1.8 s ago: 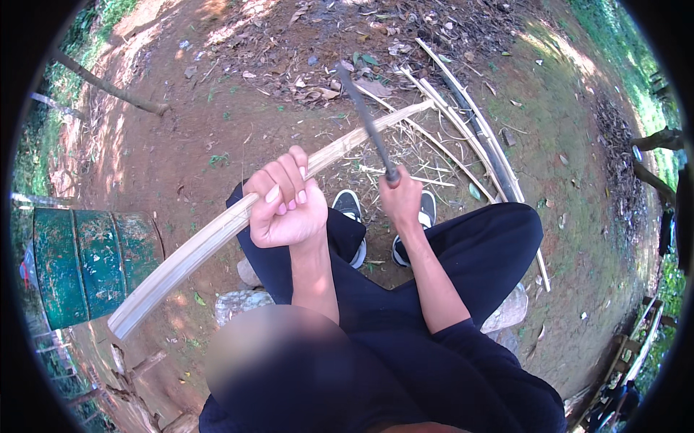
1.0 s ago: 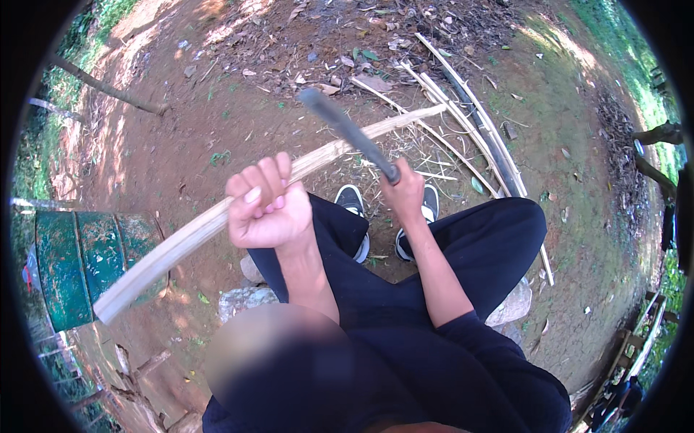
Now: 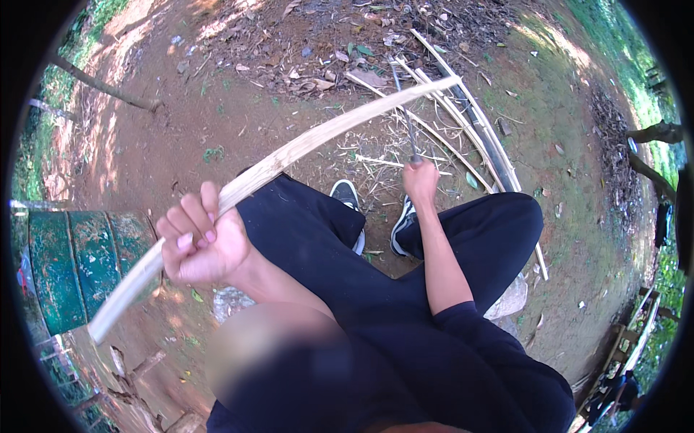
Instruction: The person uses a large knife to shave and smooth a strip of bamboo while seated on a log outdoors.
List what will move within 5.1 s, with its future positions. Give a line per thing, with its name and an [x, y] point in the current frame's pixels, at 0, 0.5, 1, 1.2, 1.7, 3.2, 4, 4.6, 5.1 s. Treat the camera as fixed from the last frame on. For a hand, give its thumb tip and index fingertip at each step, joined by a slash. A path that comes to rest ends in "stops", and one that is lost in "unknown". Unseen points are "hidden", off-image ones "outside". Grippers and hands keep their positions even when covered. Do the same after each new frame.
long pale bamboo strip: [271, 166] [256, 179] [269, 189] [275, 190] [280, 205] [278, 178] [284, 172] [276, 174] [274, 174]
large knife with reddish handle: [408, 124] [441, 161] [324, 128] [338, 125] [418, 126] [358, 115] [392, 118] [380, 117] [403, 117]
left hand: [182, 241]/[185, 253] [253, 201]/[249, 204] [307, 191]/[293, 190] [316, 192]/[304, 189] [318, 202]/[300, 202] [275, 197]/[269, 202] [251, 213]/[247, 212] [219, 226]/[217, 230] [198, 235]/[200, 238]
right hand: [417, 163]/[418, 163] [427, 156]/[436, 163] [361, 184]/[370, 185] [365, 180]/[375, 182] [414, 165]/[416, 173] [380, 165]/[386, 171] [398, 163]/[402, 161] [402, 165]/[407, 165] [409, 161]/[412, 163]

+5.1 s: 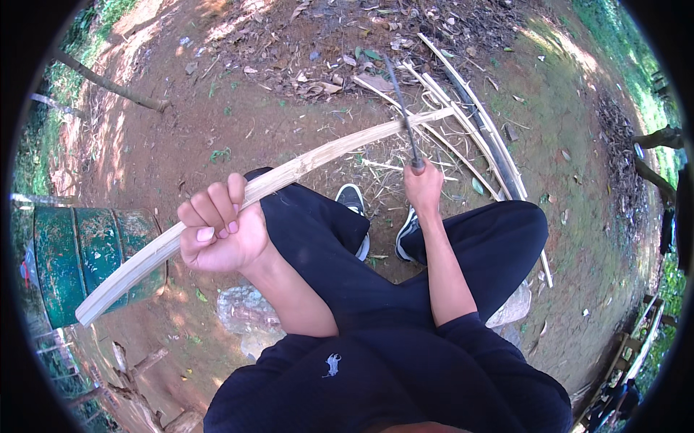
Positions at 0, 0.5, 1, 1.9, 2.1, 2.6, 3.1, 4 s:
long pale bamboo strip: [276, 179] [281, 177] [275, 182] [159, 165] [130, 189] [188, 114] [249, 246] [265, 244]
large knife with reddish handle: [407, 122] [433, 127] [428, 128] [424, 145] [418, 143] [436, 144] [436, 147] [403, 168]
left hand: [201, 237]/[203, 240] [204, 221]/[208, 229] [175, 258]/[181, 262] [99, 256]/[107, 251] [84, 279]/[83, 261] [63, 163]/[78, 150] [214, 311]/[220, 285] [242, 227]/[250, 220]
right hand: [412, 167]/[415, 168] [427, 165]/[428, 169] [426, 169]/[429, 170] [410, 164]/[415, 169] [404, 164]/[410, 169] [421, 160]/[424, 165] [422, 161]/[426, 167] [403, 182]/[406, 188]

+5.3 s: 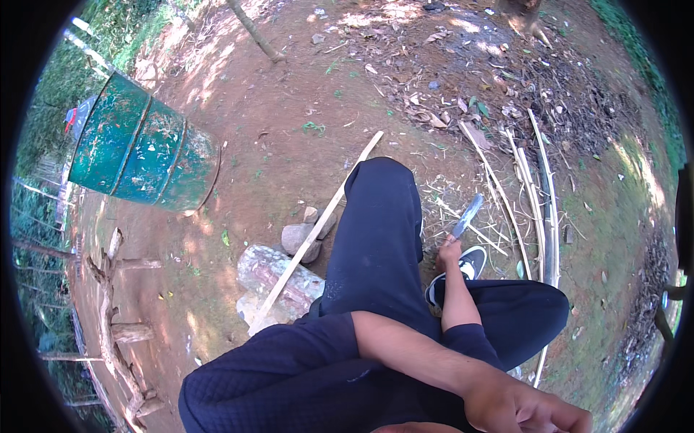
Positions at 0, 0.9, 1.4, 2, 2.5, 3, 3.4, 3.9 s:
left hand: outside outside outside outside [370, 243]/[362, 206] [335, 243]/[349, 244] [372, 185]/[380, 168] [474, 329]/[479, 306]
right hand: [440, 245]/[453, 242] [433, 226]/[437, 224] [381, 217]/[384, 211] [374, 217]/[378, 207] [449, 210]/[457, 204] [524, 362]/[522, 353] [453, 383]/[455, 372] [450, 374]/[453, 371]

